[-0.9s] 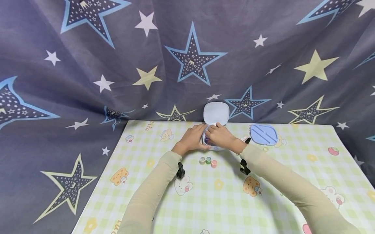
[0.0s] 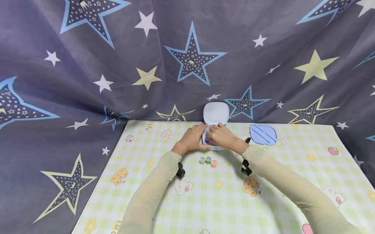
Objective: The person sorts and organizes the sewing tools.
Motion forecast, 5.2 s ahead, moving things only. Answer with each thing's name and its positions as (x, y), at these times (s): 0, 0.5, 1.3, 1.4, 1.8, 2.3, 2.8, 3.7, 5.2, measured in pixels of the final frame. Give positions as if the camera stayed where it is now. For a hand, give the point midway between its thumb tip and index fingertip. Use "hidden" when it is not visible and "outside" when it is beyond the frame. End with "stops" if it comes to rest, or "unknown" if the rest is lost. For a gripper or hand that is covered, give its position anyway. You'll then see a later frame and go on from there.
pink thread spool: (214, 163) (214, 163) (214, 163) (214, 163) (214, 162) (214, 161) (214, 162) (215, 162) (216, 137)
right hand: (204, 137) (206, 143) (209, 160) (209, 161) (208, 161) (208, 162) (208, 162) (209, 163) (211, 135)

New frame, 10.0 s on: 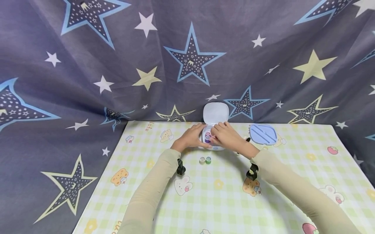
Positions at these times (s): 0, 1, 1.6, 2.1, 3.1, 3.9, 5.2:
green thread spool: (208, 160) (208, 160) (209, 159) (209, 159) (211, 155) (219, 135) (219, 137)
right hand: (207, 137) (203, 158) (203, 159) (202, 159) (204, 154) (214, 135) (215, 137)

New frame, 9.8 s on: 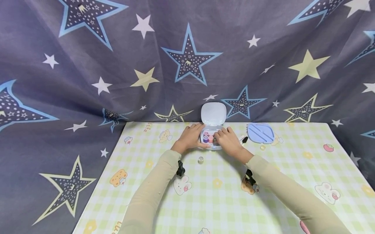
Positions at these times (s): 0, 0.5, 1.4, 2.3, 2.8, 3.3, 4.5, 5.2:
beige thread spool: (200, 160) (200, 160) (200, 160) (201, 159) (201, 159) (201, 159) (223, 135) (223, 137)
right hand: (211, 139) (211, 138) (195, 154) (196, 157) (195, 157) (196, 157) (218, 132) (218, 136)

